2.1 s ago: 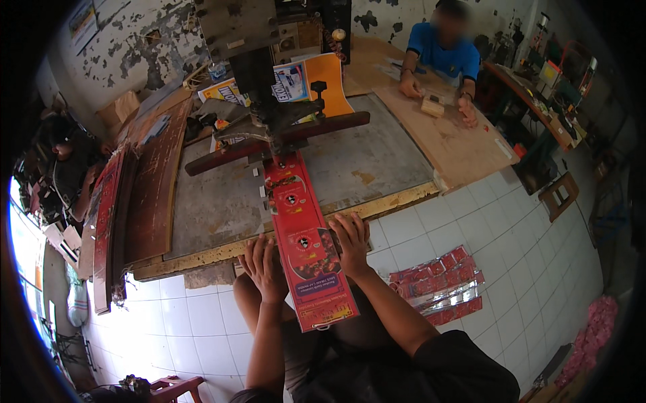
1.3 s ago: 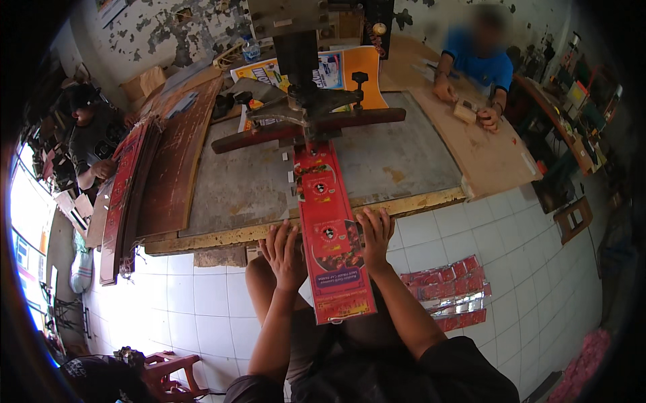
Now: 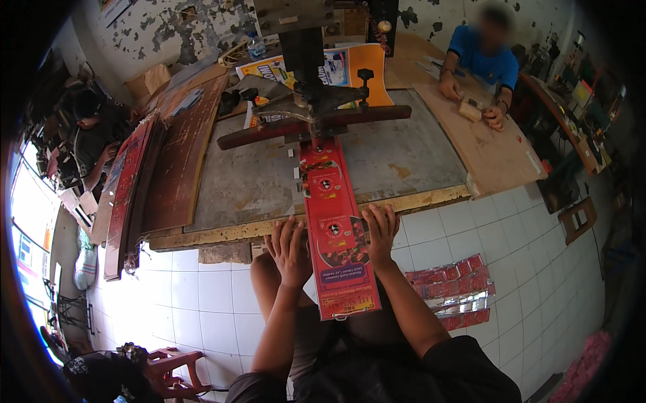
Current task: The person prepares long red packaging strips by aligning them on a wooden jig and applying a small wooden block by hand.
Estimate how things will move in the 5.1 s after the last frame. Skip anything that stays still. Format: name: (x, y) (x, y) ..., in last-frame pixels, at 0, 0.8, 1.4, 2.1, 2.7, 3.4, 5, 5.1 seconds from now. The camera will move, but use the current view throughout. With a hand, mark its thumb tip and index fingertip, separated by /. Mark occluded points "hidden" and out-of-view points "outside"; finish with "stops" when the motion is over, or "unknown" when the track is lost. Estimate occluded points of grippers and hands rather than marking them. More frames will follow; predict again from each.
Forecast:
right hand: (352, 233)/(362, 211) (357, 224)/(364, 210) (361, 222)/(370, 208) (357, 224)/(368, 209) (358, 224)/(367, 209) (359, 222)/(367, 208) (353, 230)/(364, 209) (353, 231)/(364, 210)

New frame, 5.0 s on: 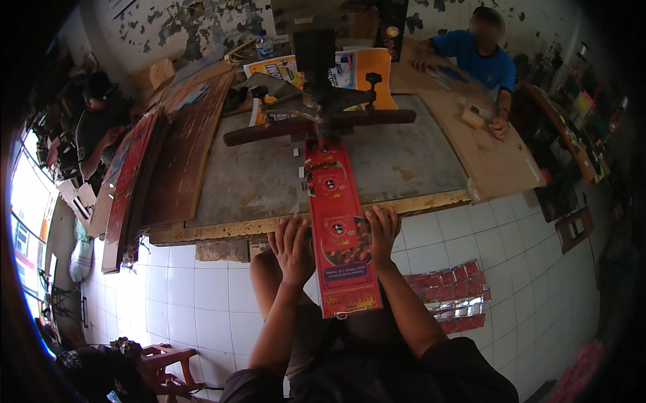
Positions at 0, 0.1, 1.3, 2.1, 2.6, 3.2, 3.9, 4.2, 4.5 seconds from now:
left hand: (309, 239)/(303, 221) (309, 238)/(303, 221) (309, 239)/(300, 221) (309, 239)/(300, 221) (311, 239)/(301, 223) (305, 243)/(297, 240) (308, 241)/(302, 237) (309, 245)/(300, 235) (307, 239)/(296, 232)
right hand: (354, 231)/(366, 211) (354, 231)/(366, 211) (355, 231)/(363, 211) (361, 228)/(364, 213) (452, 143)/(462, 126) (462, 123)/(475, 112) stops

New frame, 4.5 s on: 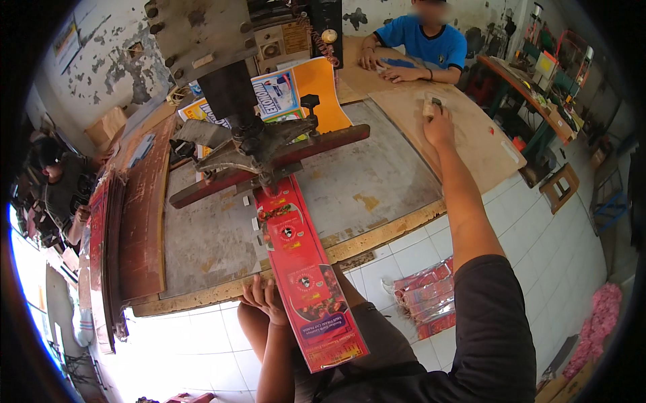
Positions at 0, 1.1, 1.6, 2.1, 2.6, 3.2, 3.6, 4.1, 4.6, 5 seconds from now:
small wooden block: (432, 106) (431, 107) (431, 106) (433, 106) (431, 106) (432, 106) (435, 108) (426, 123) (408, 177) (336, 270)
left hand: (283, 283)/(269, 281) (282, 282)/(267, 279) (281, 282)/(269, 280) (282, 281)/(269, 281) (282, 282)/(269, 280) (281, 282)/(269, 280) (286, 284)/(274, 274) (287, 283)/(268, 268) (288, 276)/(282, 255) (289, 272)/(283, 254)
right hand: (427, 117)/(435, 104) (427, 118)/(435, 105) (428, 117)/(435, 103) (427, 117)/(435, 104) (427, 117)/(435, 104) (428, 118)/(435, 104) (432, 116)/(436, 102) (427, 134)/(427, 118) (417, 196)/(412, 175) (360, 289)/(351, 267)

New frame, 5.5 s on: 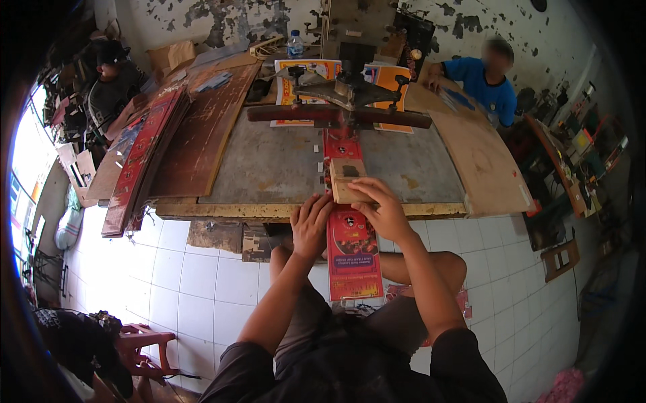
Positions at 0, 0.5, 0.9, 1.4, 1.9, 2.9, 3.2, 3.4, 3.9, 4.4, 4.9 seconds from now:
small wooden block: (349, 179) (343, 157) stops
left hand: (328, 218)/(331, 200) (329, 220)/(332, 202) (328, 219)/(331, 204) (328, 220)/(332, 205) (327, 222)/(332, 204) (308, 164)/(314, 151) (309, 163)/(316, 151) stops
right hand: (353, 207)/(351, 185) (344, 175)/(341, 158) (345, 177)/(342, 159) (348, 174)/(346, 161) (348, 173)/(347, 160) (367, 170)/(362, 152) stops

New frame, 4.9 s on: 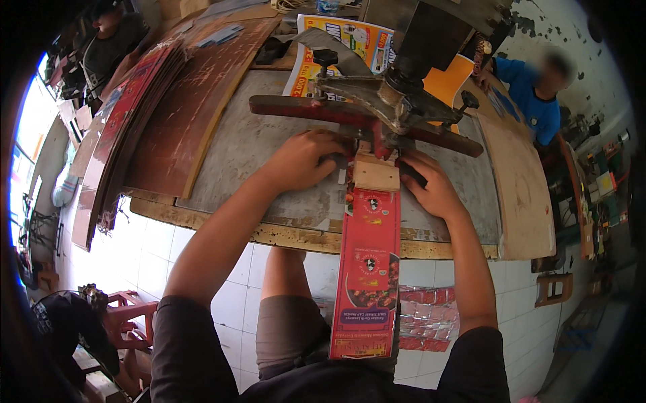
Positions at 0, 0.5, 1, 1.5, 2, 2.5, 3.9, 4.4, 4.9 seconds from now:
small wooden block: (376, 172) (376, 172) (376, 172) (376, 172) (376, 172) (376, 172) (521, 180) (524, 171) (524, 171)
left hand: (327, 163)/(343, 151) (330, 162)/(341, 152) (329, 161)/(341, 151) (330, 161)/(342, 151) (330, 163)/(345, 152) (329, 161)/(338, 149) (255, 233)/(234, 218) stops
right hand: (405, 179)/(403, 157) (405, 179)/(405, 158) (405, 179)/(404, 157) (405, 178)/(405, 156) (405, 178)/(404, 156) (399, 174)/(398, 153) (518, 193)/(527, 186) (517, 189)/(526, 181) (516, 186)/(521, 177)

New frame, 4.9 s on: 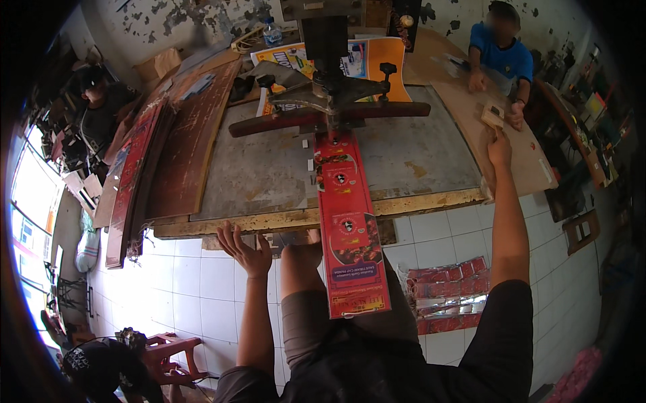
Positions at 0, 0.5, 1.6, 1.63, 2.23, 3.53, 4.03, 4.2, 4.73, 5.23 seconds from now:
stack of long red packaging strips: (345, 210) (345, 210) (345, 210) (345, 210) (345, 210) (345, 210) (346, 209) (344, 205) (336, 166) (337, 163)
left hand: (257, 234)/(235, 224) (258, 233)/(235, 225) (258, 232)/(236, 225) (258, 232)/(236, 225) (258, 233)/(236, 225) (304, 284)/(299, 267) (351, 310)/(334, 270) (351, 304)/(334, 264) (344, 255)/(320, 213) (343, 256)/(320, 212)
right hand: (492, 134)/(496, 125) (492, 136)/(493, 129) (492, 135)/(493, 130) (493, 135)/(494, 130) (493, 135)/(494, 132) (415, 298)/(395, 247) (367, 312)/(384, 259) (365, 303)/(382, 254) (358, 258)/(372, 210) (355, 258)/(368, 208)

